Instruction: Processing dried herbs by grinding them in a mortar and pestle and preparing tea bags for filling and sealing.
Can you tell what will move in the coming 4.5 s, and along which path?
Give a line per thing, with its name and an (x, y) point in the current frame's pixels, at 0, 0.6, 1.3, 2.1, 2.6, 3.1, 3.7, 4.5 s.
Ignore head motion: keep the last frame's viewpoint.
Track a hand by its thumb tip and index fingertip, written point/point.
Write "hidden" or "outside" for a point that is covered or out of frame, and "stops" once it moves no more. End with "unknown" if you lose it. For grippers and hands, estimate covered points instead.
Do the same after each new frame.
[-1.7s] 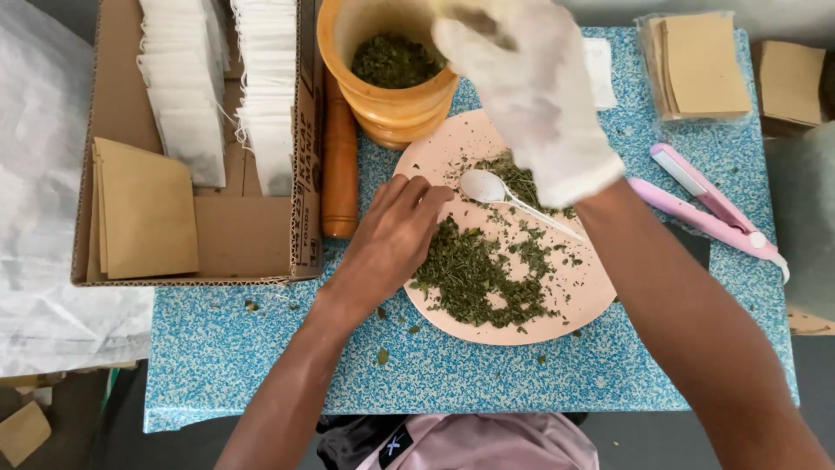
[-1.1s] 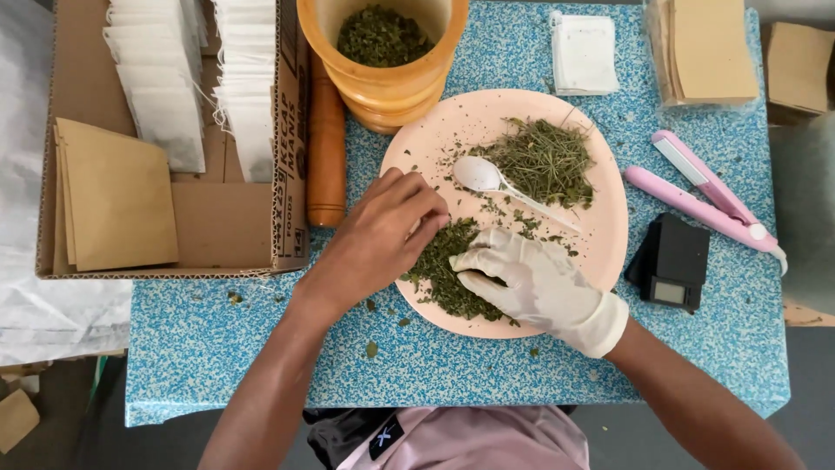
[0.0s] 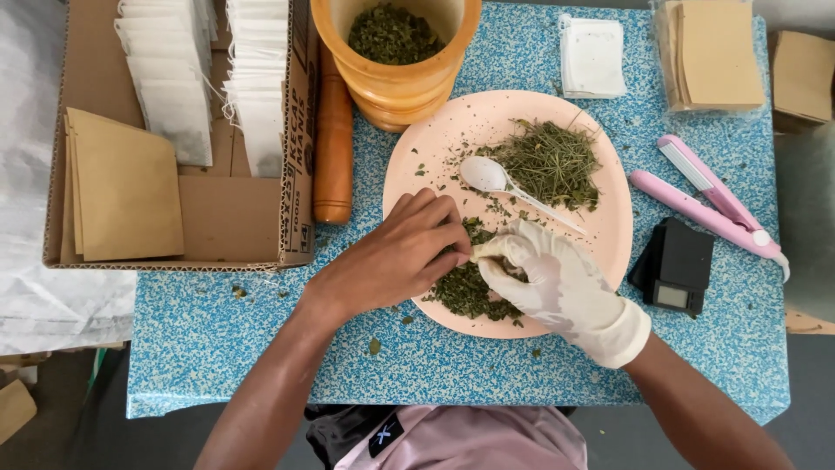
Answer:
crushed dried herb leaves: (470, 281) (480, 273) (453, 266) (467, 269) (468, 268) (511, 229) (470, 262) (470, 262)
left hand: (459, 258)/(459, 266) (462, 242)/(451, 240) (457, 221)/(441, 228) (456, 220)/(444, 225) (455, 220)/(447, 230) (462, 224)/(453, 218) (450, 211)/(448, 210) (448, 212)/(451, 212)
right hand: (486, 263)/(482, 251) (572, 185)/(555, 196) (452, 292)/(460, 249) (493, 313)/(474, 238) (495, 268)/(482, 264) (526, 230)/(516, 217) (411, 37)/outside (538, 267)/(512, 232)

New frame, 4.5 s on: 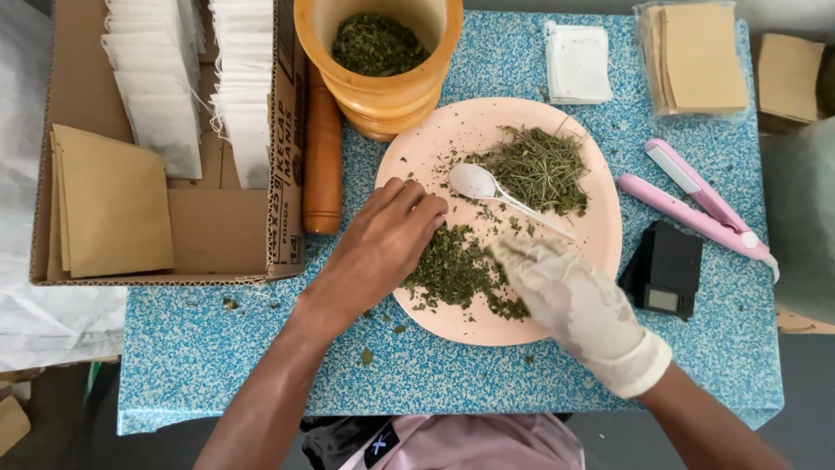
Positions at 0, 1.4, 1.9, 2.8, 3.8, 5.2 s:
left hand: (436, 220)/(440, 220) (451, 293)/(463, 268) (443, 265)/(446, 267) (440, 241)/(448, 247) (436, 233)/(442, 237) (444, 224)/(463, 219)
right hand: (530, 272)/(503, 238) (491, 296)/(496, 256) (479, 282)/(483, 246) (480, 262)/(483, 246) (399, 4)/outside (536, 182)/(536, 164)

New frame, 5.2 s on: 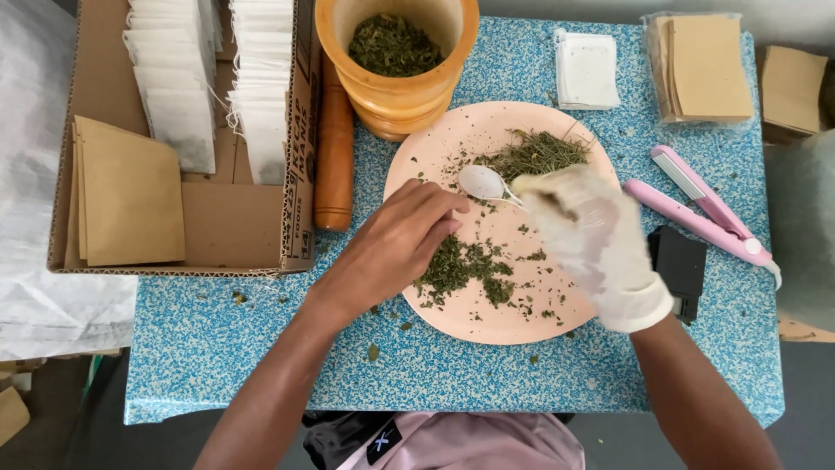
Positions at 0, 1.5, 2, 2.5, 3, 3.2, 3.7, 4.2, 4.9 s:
crushed dried herb leaves: (462, 268) (431, 273) (446, 249) (450, 270) (446, 269) (455, 268) (499, 240) outside (459, 266)
left hand: (455, 223)/(473, 218) (445, 221)/(447, 224) (446, 212)/(444, 218) (443, 234)/(447, 239) (443, 226)/(445, 231) (448, 228)/(449, 234) (462, 231)/(461, 234) (448, 219)/(446, 220) (433, 219)/(438, 221)
right hand: (545, 184)/(545, 167) (431, 284)/(415, 257) (445, 308)/(433, 286) (449, 277)/(455, 257) (458, 276)/(450, 253) (476, 262)/(468, 247) (503, 245)/(498, 217) outside (488, 280)/(499, 223)

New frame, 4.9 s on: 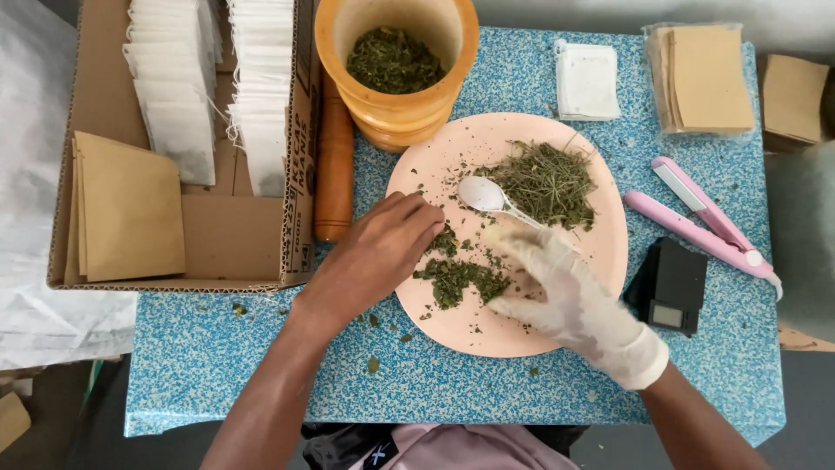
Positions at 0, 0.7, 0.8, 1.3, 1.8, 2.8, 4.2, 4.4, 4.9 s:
crushed dried herb leaves: (459, 278) (451, 282) (450, 282) (447, 281) (476, 284) (464, 285) (464, 285) (464, 285) (457, 279)
left hand: (433, 232)/(439, 234) (429, 227)/(467, 200) (427, 223)/(464, 193) (430, 218)/(466, 184) (465, 237)/(482, 200) (441, 244)/(441, 247) (447, 258)/(439, 265) (445, 247)/(437, 255) (437, 240)/(437, 242)
right hand: (489, 293)/(500, 235) (479, 264)/(460, 239) (478, 268)/(458, 246) (479, 295)/(465, 267) (494, 269)/(489, 258) (490, 197)/(472, 181) (559, 209)/(550, 192) (582, 189)/(583, 163) (493, 285)/(490, 256)

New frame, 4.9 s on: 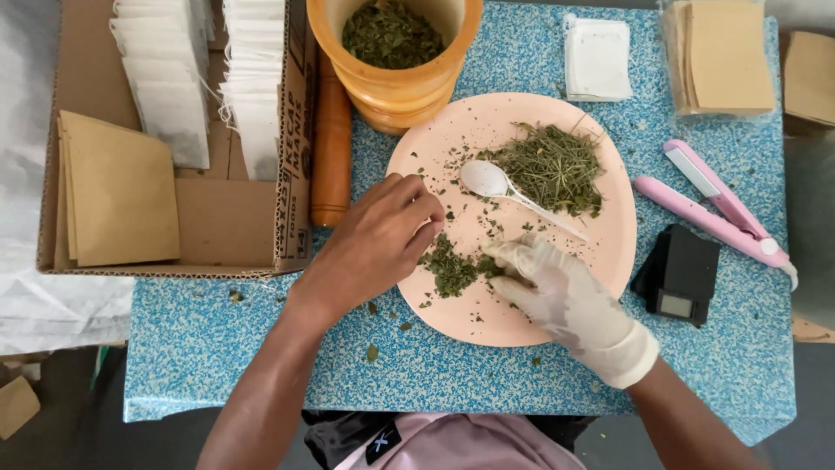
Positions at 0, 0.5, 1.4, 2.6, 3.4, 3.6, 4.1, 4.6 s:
crushed dried herb leaves: (457, 268) (450, 271) (455, 276) (462, 278) (494, 244) (501, 176) (403, 4) (475, 275)
left hand: (436, 227)/(437, 230) (429, 214)/(434, 216) (425, 200)/(433, 201) (431, 208)/(441, 206) (444, 220)/(453, 217) (450, 222)/(453, 220) (446, 216)/(446, 214) (429, 205)/(444, 197)
right hand: (494, 275)/(492, 245) (449, 282)/(446, 237) (435, 286)/(419, 240) (460, 310)/(439, 278) (486, 246)/(483, 227) (498, 165)/(483, 150) outside/(439, 12) (475, 219)/(445, 200)

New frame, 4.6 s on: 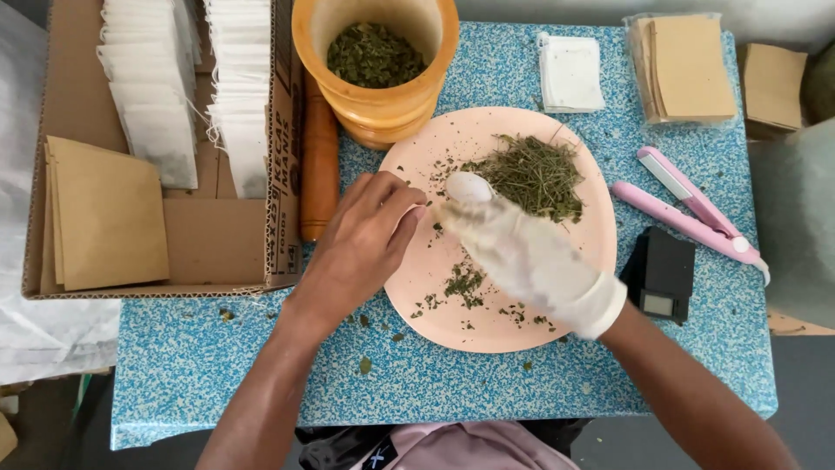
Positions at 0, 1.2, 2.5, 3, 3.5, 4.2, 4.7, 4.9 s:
crushed dried herb leaves: (465, 283) (465, 283) (457, 286) (462, 289) (469, 286) (383, 29) (373, 58) (373, 58)
left hand: (415, 213)/(429, 205) (418, 217)/(432, 209) (420, 218)/(435, 212) (419, 217)/(436, 211) (422, 219)/(437, 214) (431, 224)/(435, 218) (427, 221)/(433, 216) (425, 221)/(434, 216)
right hand: (460, 225)/(431, 209) (485, 266)/(450, 248) (456, 299)/(443, 276) (455, 316)/(441, 291) (473, 282)/(468, 273) (409, 28)/(412, 4) (465, 94)/(453, 85) (479, 197)/(470, 196)

